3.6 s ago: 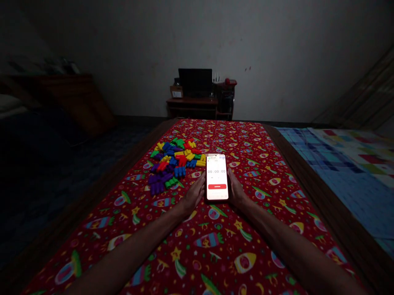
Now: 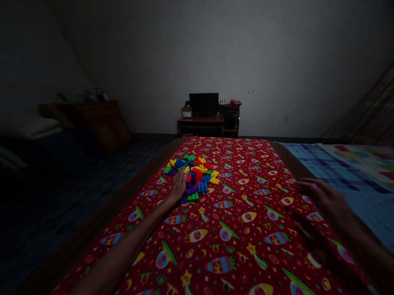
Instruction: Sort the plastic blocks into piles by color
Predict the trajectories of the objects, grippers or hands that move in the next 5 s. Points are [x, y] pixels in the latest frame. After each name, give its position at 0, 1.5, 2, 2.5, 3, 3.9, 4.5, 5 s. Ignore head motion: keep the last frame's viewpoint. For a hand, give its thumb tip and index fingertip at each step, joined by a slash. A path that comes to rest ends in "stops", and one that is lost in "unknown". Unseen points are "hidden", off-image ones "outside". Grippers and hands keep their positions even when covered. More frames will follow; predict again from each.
pile of mixed-color plastic blocks: [192, 175] [209, 192] [212, 196] [225, 202] [227, 203] [230, 208] [228, 199] [224, 205]
left hand: [183, 175]/[183, 167] [227, 160]/[229, 164] [183, 188]/[183, 175] [228, 214]/[232, 188] [209, 163]/[211, 165] [216, 251]/[225, 222] [208, 179]/[207, 171] [212, 175]/[215, 169]
right hand: [316, 187]/[311, 185] [240, 160]/[235, 159] [241, 176]/[231, 174] [244, 189]/[235, 181] [259, 239]/[255, 203] [255, 249]/[249, 213] [252, 181]/[251, 173] [230, 216]/[219, 205]

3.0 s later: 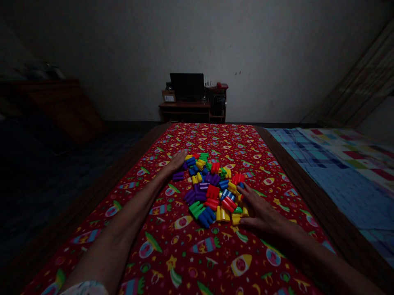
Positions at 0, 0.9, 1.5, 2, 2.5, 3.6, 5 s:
pile of mixed-color plastic blocks: [212, 188] [215, 193] [213, 185] [209, 190] [210, 194] [210, 188] [212, 169]
left hand: [193, 150]/[197, 152] [202, 233]/[210, 207] [192, 167]/[191, 159] [196, 162]/[200, 156] [206, 150]/[210, 147] [232, 215]/[241, 211] [196, 170]/[192, 159]
right hand: [242, 217]/[239, 186] [238, 226]/[233, 195] [236, 165]/[236, 158] [214, 200]/[203, 191] [227, 171]/[225, 161] [240, 174]/[234, 168] [229, 165]/[229, 158]

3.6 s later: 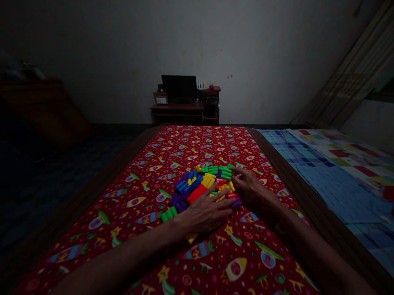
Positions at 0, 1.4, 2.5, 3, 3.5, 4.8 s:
pile of mixed-color plastic blocks: [203, 193] [205, 173] stops
yellow plastic block: hidden hidden [219, 173] [219, 173] [234, 158] [243, 151]
left hand: [226, 220]/[235, 215] [188, 174]/[185, 162] [175, 166]/[178, 163] stops
right hand: [233, 177]/[227, 171] [223, 168]/[222, 161] [243, 150]/[242, 147] [231, 157]/[227, 157] [237, 155]/[233, 154] [244, 151]/[245, 156]

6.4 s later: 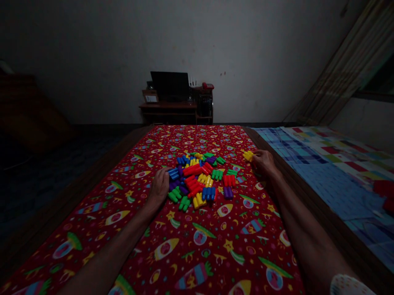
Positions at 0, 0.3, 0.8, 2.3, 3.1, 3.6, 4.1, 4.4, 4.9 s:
yellow plastic block: [207, 180] [207, 180] [206, 179] [249, 156] [258, 163] stops
yellow plastic block: hidden hidden hidden [204, 178] [212, 167] [217, 159] [254, 154] stops
left hand: [166, 172]/[172, 171] [167, 173]/[173, 171] [167, 173]/[173, 171] [195, 186]/[193, 178] [189, 184]/[193, 176] [189, 184]/[193, 176] [185, 183]/[192, 176] [185, 183]/[191, 171] [188, 184]/[194, 176]
right hand: [255, 156]/[253, 153] [239, 154]/[235, 153] [219, 177]/[214, 177] [255, 152]/[254, 151] [203, 182]/[200, 179] [218, 166]/[213, 159] [253, 154]/[252, 150] [220, 155]/[214, 151] [202, 160]/[196, 155]

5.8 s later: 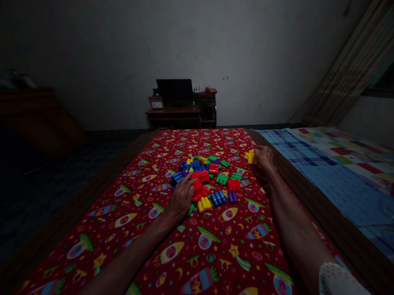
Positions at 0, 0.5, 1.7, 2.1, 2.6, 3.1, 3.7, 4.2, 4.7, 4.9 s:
yellow plastic block: [202, 159] [202, 159] [261, 153] [258, 152] [258, 152] [258, 152] [258, 152] hidden hidden hidden
yellow plastic block: hidden [191, 171] [191, 171] [191, 171] [191, 171] [190, 171] [204, 165] [259, 154] [257, 157] hidden
left hand: [192, 188]/[198, 180] [192, 188]/[198, 180] [192, 188]/[199, 180] [193, 188]/[199, 180] [191, 187]/[198, 181] [192, 188]/[198, 182] [182, 181]/[186, 172] [183, 182]/[189, 177] stops
right hand: [256, 150]/[255, 148] [207, 155]/[206, 154] [267, 152]/[263, 149] [262, 157]/[259, 156] [225, 166]/[218, 163] [190, 174]/[188, 171] [211, 165]/[205, 159] [262, 156]/[261, 152] [255, 149]/[251, 148] [216, 177]/[217, 179]

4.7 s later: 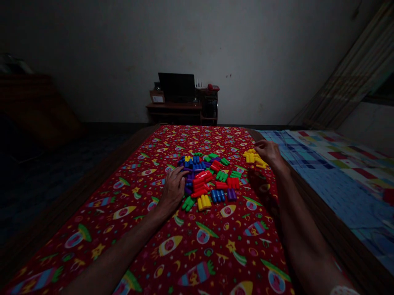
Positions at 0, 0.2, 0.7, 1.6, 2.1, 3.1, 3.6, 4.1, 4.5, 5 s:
pile of mixed-color plastic blocks: [205, 179] [205, 179] [205, 179] [205, 179] [205, 179] [205, 179] [205, 179] [205, 179] [205, 179] [198, 183]
yellow plastic block: [204, 202] [204, 202] [233, 179] [266, 152] [264, 153] hidden hidden hidden hidden hidden
yellow plastic block: [188, 158] [188, 158] [188, 158] [188, 158] [188, 158] [190, 154] [213, 154] [259, 150] hidden hidden
left hand: [183, 178]/[189, 173] [183, 179]/[189, 173] [183, 178]/[189, 173] [183, 178]/[189, 175] [182, 178]/[189, 174] [169, 171]/[170, 165] [178, 173]/[183, 172] [174, 175]/[180, 170] [173, 174]/[179, 167] [170, 169]/[171, 161]
right hand: [255, 149]/[252, 147] [216, 174]/[217, 176] [201, 202]/[200, 199] [265, 151]/[266, 148] [267, 150]/[263, 148] [189, 156]/[187, 154] [217, 155]/[212, 152] [261, 150]/[260, 149] [256, 143]/[253, 146] [207, 162]/[203, 165]

